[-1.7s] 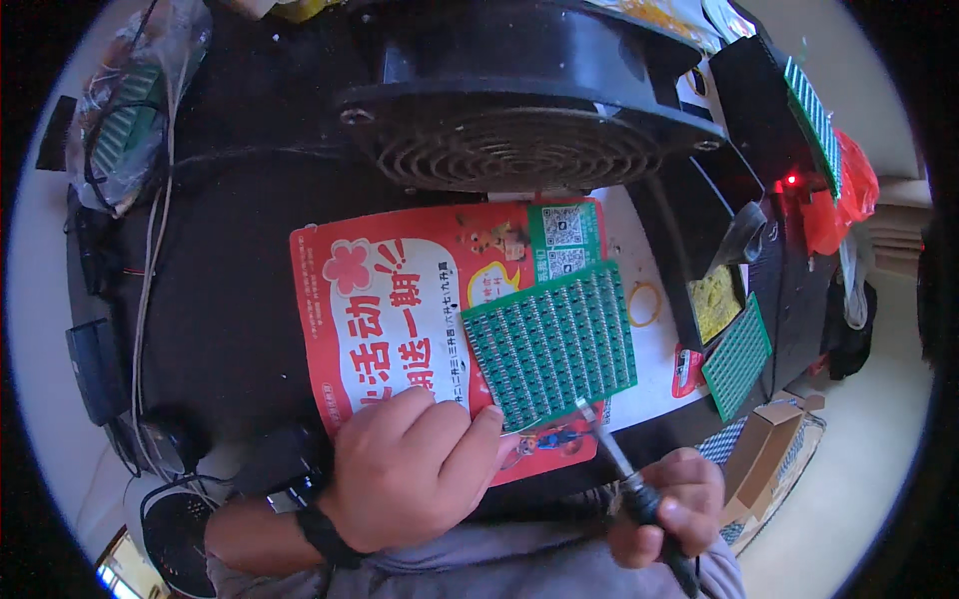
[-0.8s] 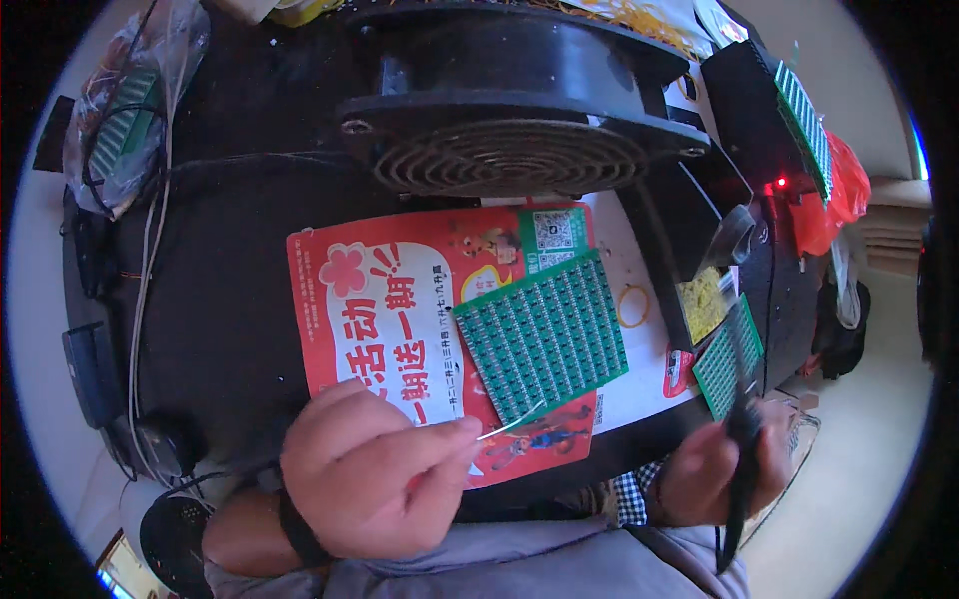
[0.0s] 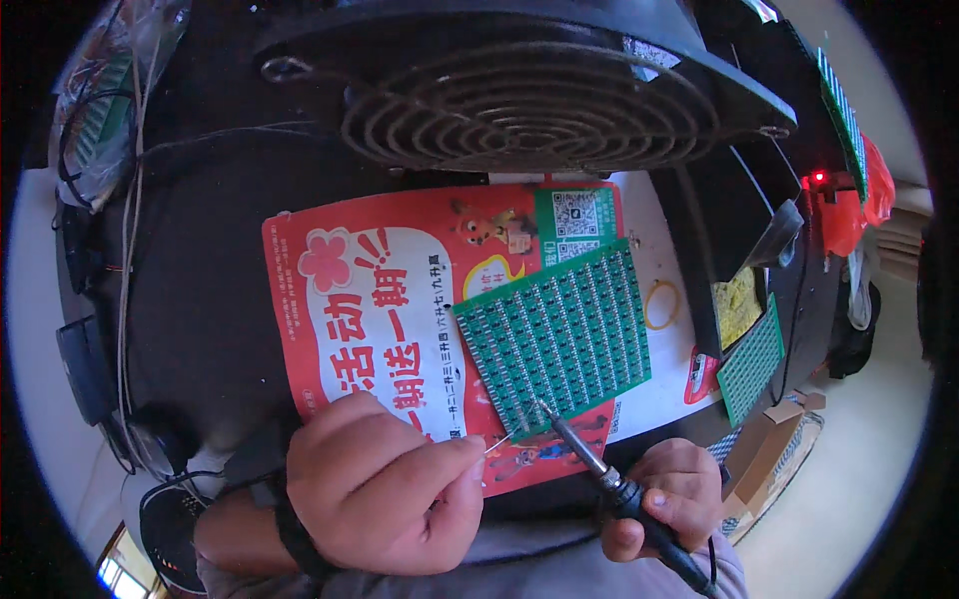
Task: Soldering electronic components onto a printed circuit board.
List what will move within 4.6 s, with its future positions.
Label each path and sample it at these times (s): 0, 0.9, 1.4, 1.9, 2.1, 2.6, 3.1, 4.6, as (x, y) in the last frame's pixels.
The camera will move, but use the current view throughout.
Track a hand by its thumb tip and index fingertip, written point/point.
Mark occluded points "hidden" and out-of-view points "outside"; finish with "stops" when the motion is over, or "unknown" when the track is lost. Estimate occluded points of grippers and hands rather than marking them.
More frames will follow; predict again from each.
soldering iron with black handle: (625, 497) (612, 497) (615, 495) (605, 492) (600, 485) (600, 488) (602, 496) (601, 502)
left hand: (448, 464)/(467, 452) (453, 453)/(469, 446) (450, 453)/(457, 442) (436, 459)/(449, 441) (428, 470)/(446, 461) (445, 457)/(464, 448) (448, 458)/(468, 451) (470, 453)/(487, 445)
right hand: (597, 520)/(647, 496) (590, 519)/(632, 501) (593, 517)/(627, 502) (573, 516)/(618, 501) (571, 507)/(615, 493) (567, 507)/(617, 496) (572, 516)/(619, 499) (576, 519)/(613, 511)

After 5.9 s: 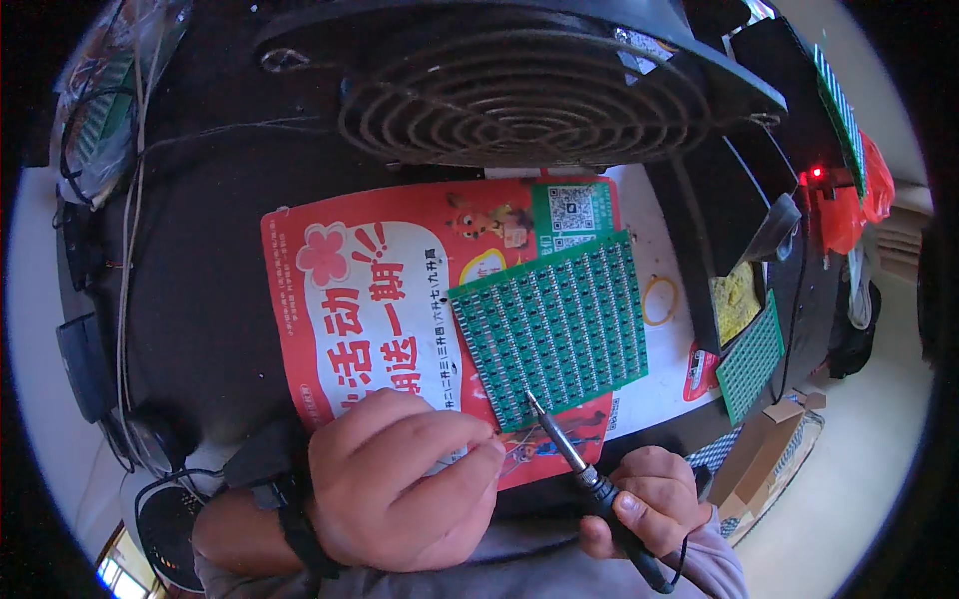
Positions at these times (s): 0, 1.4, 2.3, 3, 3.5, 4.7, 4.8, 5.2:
soldering iron with black handle: (601, 493) (623, 500) (636, 479) (632, 485) (633, 481) (666, 481) (675, 479) (790, 316)
thin silver solder wire: (521, 443) (522, 437) (518, 425) (524, 427) (525, 427) (524, 432) (522, 429) (416, 498)
left hand: (474, 463)/(492, 456) (478, 452)/(492, 450) (479, 442)/(487, 444) (484, 448)/(494, 438) (484, 449)/(496, 437) (475, 449)/(485, 442) (467, 452)/(476, 442) (380, 485)/(371, 478)
right hand: (576, 513)/(615, 503) (604, 525)/(645, 499) (637, 509)/(666, 464) (631, 514)/(663, 472) (628, 510)/(663, 473) (690, 502)/(700, 461) (702, 498)/(709, 456) (776, 365)/(828, 337)

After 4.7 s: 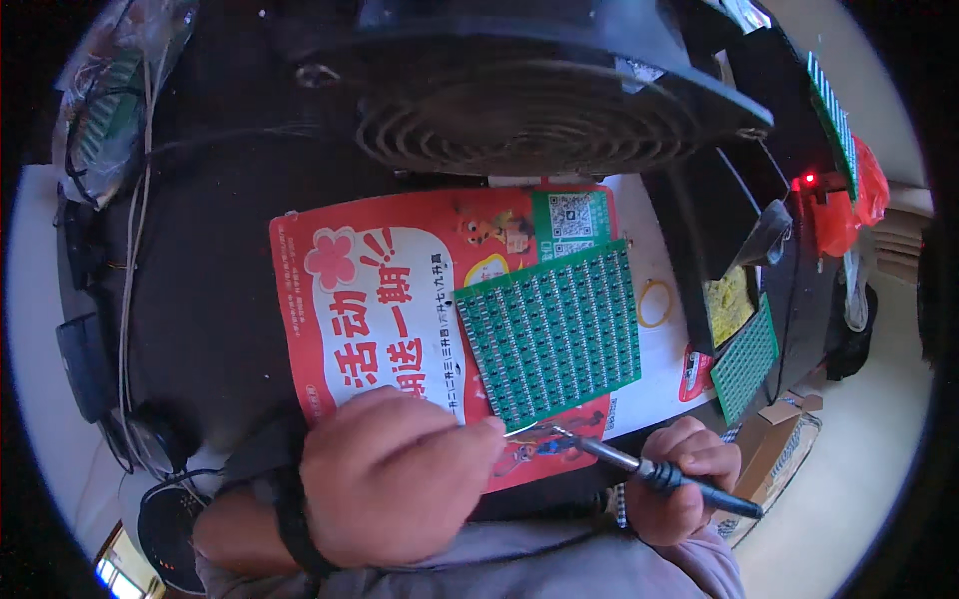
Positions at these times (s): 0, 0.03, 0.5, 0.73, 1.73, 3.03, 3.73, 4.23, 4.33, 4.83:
soldering iron with black handle: (662, 476) (671, 474) (779, 314) (780, 312) (646, 478) (648, 478) (650, 477) (655, 466) stops
thin silver solder wire: (523, 430) (522, 427) (422, 493) (495, 431) (514, 442) (516, 437) (515, 439) (517, 432) stops
left hand: (476, 448)/(486, 440) (468, 450)/(477, 440) (386, 482)/(379, 473) (418, 433)/(416, 408) (465, 458)/(475, 458) (470, 455)/(483, 451) (470, 459)/(478, 454) (469, 454)/(479, 448) stops
right hand: (686, 496)/(695, 457) (698, 492)/(704, 452) (767, 361)/(816, 333) (758, 358)/(802, 332) (654, 511)/(673, 459) (658, 502)/(673, 461) (664, 500)/(676, 457) (671, 490)/(689, 441) (666, 489)/(689, 439) (676, 496)/(682, 446)

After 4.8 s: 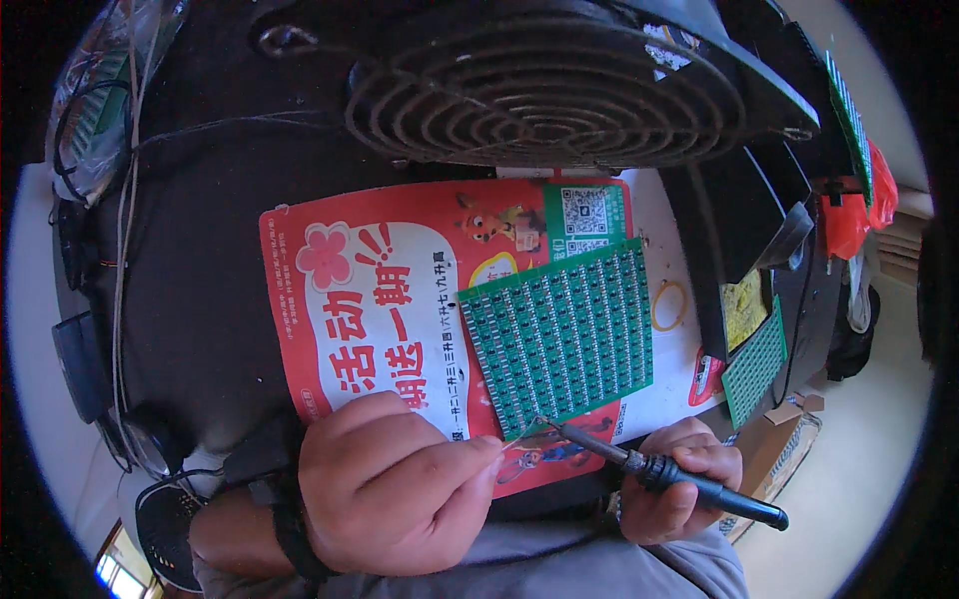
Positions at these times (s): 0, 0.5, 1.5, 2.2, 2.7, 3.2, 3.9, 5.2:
soldering iron with black handle: (659, 473) (657, 469) (721, 470) (703, 472) (724, 439) (661, 429) (647, 431) (647, 437)
thin silver solder wire: (521, 436) (498, 442) (481, 378) (493, 392) (493, 405) (501, 378) (501, 374) (503, 366)
green printed circuit board: (560, 337) (560, 337) (561, 340) (543, 397) stops
left hand: (467, 457)/(481, 453) (444, 456)/(446, 456) (448, 379)/(412, 349) (450, 405)/(483, 340) (422, 415)/(441, 358) (441, 430)/(445, 431) (432, 420)/(441, 419) (430, 426)/(450, 399)
right hand: (680, 503)/(687, 452) (676, 502)/(686, 447) (720, 537)/(755, 464) (690, 528)/(731, 465) (720, 488)/(753, 426) (658, 469)/(696, 418) (635, 468)/(681, 427) (640, 469)/(686, 434)

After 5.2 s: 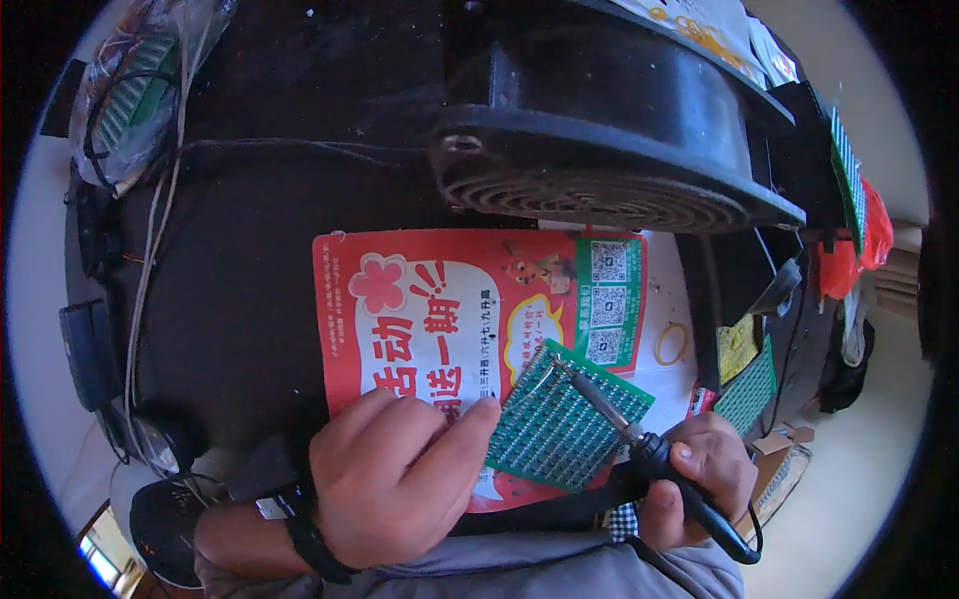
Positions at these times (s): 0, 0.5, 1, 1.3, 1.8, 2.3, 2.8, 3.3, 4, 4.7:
soldering iron with black handle: (650, 455) (650, 458) (646, 462) (649, 462) (646, 467) (637, 460) (701, 476) (632, 476) stops
thin silver solder wire: (527, 389) (523, 398) (520, 402) (525, 402) (525, 404) (454, 471) (474, 457) (502, 424) (508, 414) (507, 417)
left hand: (456, 441)/(480, 417) (459, 432)/(480, 425) (465, 434)/(479, 431) (462, 444)/(480, 430) (459, 445)/(479, 432) (379, 500)/(376, 485) (410, 502)/(420, 498) (446, 473)/(455, 472) (453, 468)/(462, 465) (461, 464)/(468, 458)
right hand: (643, 483)/(685, 452) (643, 484)/(685, 453) (638, 487)/(679, 457) (638, 489)/(680, 459) (638, 492)/(678, 464) (635, 490)/(670, 455) (686, 523)/(720, 470) (613, 505)/(673, 464) (607, 498)/(661, 456) (608, 500)/(653, 462)

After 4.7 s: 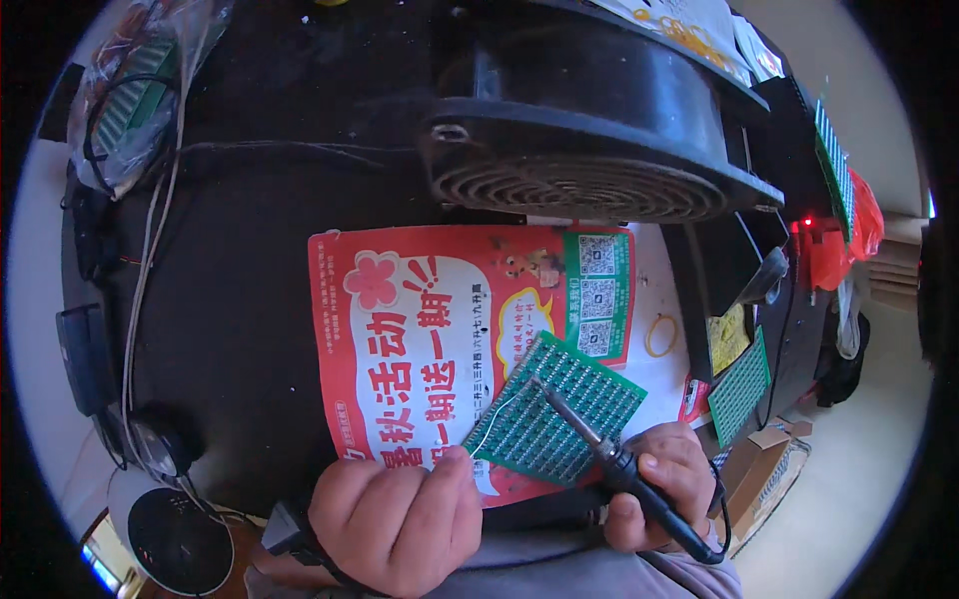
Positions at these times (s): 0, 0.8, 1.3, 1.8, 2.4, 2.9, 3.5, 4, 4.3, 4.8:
soldering iron with black handle: (622, 469) (620, 472) (615, 479) (615, 479) (616, 480) (611, 487) stops
right hand: (604, 497)/(648, 457) (605, 501)/(646, 463) (602, 508)/(641, 469) (602, 507)/(637, 471) (601, 509)/(638, 474) (598, 511)/(635, 477) (596, 515)/(633, 478) (597, 516)/(630, 483) (601, 513)/(633, 481) (598, 511)/(636, 476)

